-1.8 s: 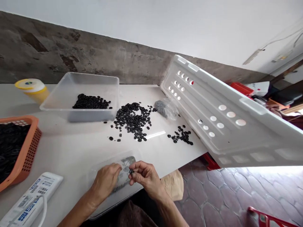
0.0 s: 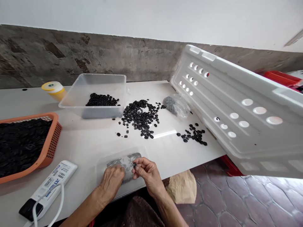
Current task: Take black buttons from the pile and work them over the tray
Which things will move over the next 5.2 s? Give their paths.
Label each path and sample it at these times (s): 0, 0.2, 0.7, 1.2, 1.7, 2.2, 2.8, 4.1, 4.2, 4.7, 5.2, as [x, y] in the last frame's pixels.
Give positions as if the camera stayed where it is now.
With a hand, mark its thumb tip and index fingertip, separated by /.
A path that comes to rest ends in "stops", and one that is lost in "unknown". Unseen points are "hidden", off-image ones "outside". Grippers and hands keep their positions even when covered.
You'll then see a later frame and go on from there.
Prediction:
small black button: [134, 165] [135, 167] [126, 169] [127, 170] [127, 172] [126, 176] [126, 177] [125, 175] [126, 174] [130, 175] [138, 172]
left hand: [119, 172]/[125, 177] [123, 170]/[125, 174] [123, 170]/[124, 176] [124, 171]/[126, 175] [124, 176]/[126, 176] [124, 179]/[126, 181] [124, 180]/[125, 184] [123, 176]/[127, 181] [121, 173]/[127, 175] [114, 159]/[118, 157] unknown
right hand: [135, 166]/[133, 163] [136, 165]/[135, 166] [127, 170]/[122, 163] [126, 173]/[118, 174] [128, 169]/[127, 173] [127, 173]/[125, 176] [128, 176]/[124, 179] [126, 173]/[123, 177] [126, 174]/[124, 176] [129, 176]/[129, 176] [138, 171]/[138, 172]

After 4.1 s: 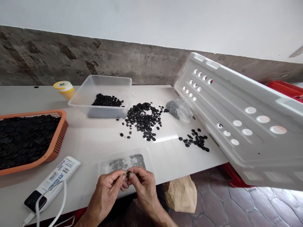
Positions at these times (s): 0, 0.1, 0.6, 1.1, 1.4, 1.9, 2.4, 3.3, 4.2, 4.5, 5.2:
small black button: [128, 173] [128, 172] [133, 174] [140, 172] [139, 170] [139, 166] [132, 169] [128, 178] [127, 180] [128, 180] [130, 184]
black oval button: [122, 134] [122, 134] [122, 134] [122, 130] [123, 127] [125, 164] [124, 174] [122, 179] [124, 181] [125, 181] [128, 184]
left hand: [126, 174]/[130, 180] [124, 171]/[129, 174] [118, 157]/[121, 156] unknown
right hand: [129, 172]/[126, 176] [129, 173]/[126, 174] [132, 175]/[132, 175] [141, 171]/[140, 172] [141, 168]/[140, 170] [140, 164]/[139, 166] [133, 168]/[132, 170] [129, 176]/[129, 175] [127, 181]/[125, 181] [129, 180]/[127, 176] [131, 186]/[132, 179]

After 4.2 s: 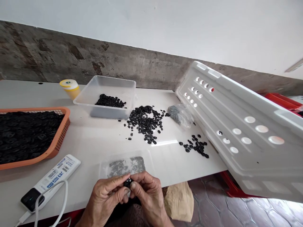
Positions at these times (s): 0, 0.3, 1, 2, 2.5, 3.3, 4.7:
small black button: [130, 182] [132, 182] [133, 186] [133, 190] [133, 190] [134, 184] [117, 169]
black oval button: [127, 182] [128, 182] [131, 186] [132, 190] [132, 191] [134, 184] [117, 170]
left hand: [128, 189]/[133, 175] [130, 187]/[133, 172] [130, 187]/[136, 174] [132, 188]/[139, 179] [132, 188]/[137, 176] [134, 182]/[141, 174] [117, 165]/[121, 162]
right hand: [131, 182]/[129, 182] [133, 181]/[130, 178] [135, 188]/[135, 181] [135, 194]/[135, 192] [136, 194]/[136, 194] [136, 185]/[137, 186] [146, 156]/[145, 162]

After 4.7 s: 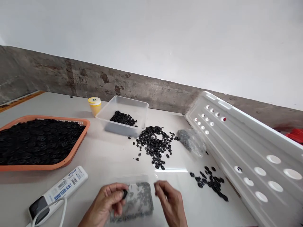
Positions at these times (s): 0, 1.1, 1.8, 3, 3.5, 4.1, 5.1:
small black button: hidden hidden [147, 197] [137, 203] [139, 203] [140, 212] [137, 215]
left hand: [125, 188]/[128, 186] [113, 181]/[119, 177] [128, 193]/[132, 199] [134, 200]/[135, 200] [129, 196]/[130, 202] [131, 209]/[133, 209] [131, 215]/[136, 214]
right hand: [154, 184]/[152, 190] [130, 146]/[130, 143] [147, 194]/[146, 192] [138, 202]/[134, 210] [140, 205]/[137, 209] [141, 213]/[140, 210] [138, 215]/[137, 215]

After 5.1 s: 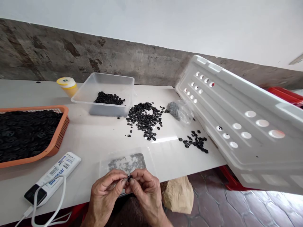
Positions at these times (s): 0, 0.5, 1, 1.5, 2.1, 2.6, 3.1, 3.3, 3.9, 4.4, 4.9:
small black button: [129, 178] [130, 178] [131, 172] [132, 171] [147, 171] [146, 168] [145, 166] [139, 168] [134, 166] [130, 168] [126, 172]
black oval button: hidden hidden hidden hidden hidden hidden [134, 164] [131, 169] [129, 170] [125, 172] [118, 175]
left hand: [124, 180]/[128, 178] [125, 181]/[129, 180] [125, 177]/[130, 172] [128, 173]/[133, 172] [134, 122]/[133, 119] [136, 119]/[136, 118] [135, 168]/[135, 158] [131, 171]/[132, 166] [127, 174]/[134, 166] [125, 172]/[129, 166] [120, 177]/[120, 167]
right hand: [130, 179]/[130, 179] [130, 177]/[130, 181] [132, 171]/[131, 173] [132, 170]/[133, 173] [149, 169]/[147, 172] unknown

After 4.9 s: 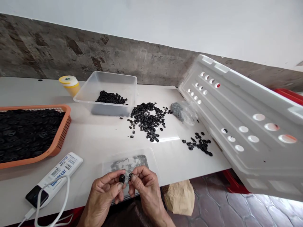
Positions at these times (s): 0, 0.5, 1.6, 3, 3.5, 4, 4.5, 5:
small black button: [130, 177] [129, 178] [128, 181] [127, 195] [128, 195] [125, 184] [120, 172] hidden
black oval button: [122, 179] [122, 179] [126, 181] [126, 195] [127, 195] [124, 184] [119, 172] hidden
left hand: [124, 182]/[124, 171] [126, 182]/[126, 171] [127, 185]/[129, 174] [128, 192]/[130, 199] [130, 192]/[129, 203] [121, 178]/[127, 191] [119, 168]/[121, 172] [52, 137]/[53, 133]
right hand: [131, 174]/[132, 176] [130, 175]/[131, 178] [129, 178]/[130, 182] [129, 197]/[132, 195] [129, 195]/[132, 195] [128, 186]/[129, 185] [128, 180]/[131, 183] [140, 147]/[141, 154]

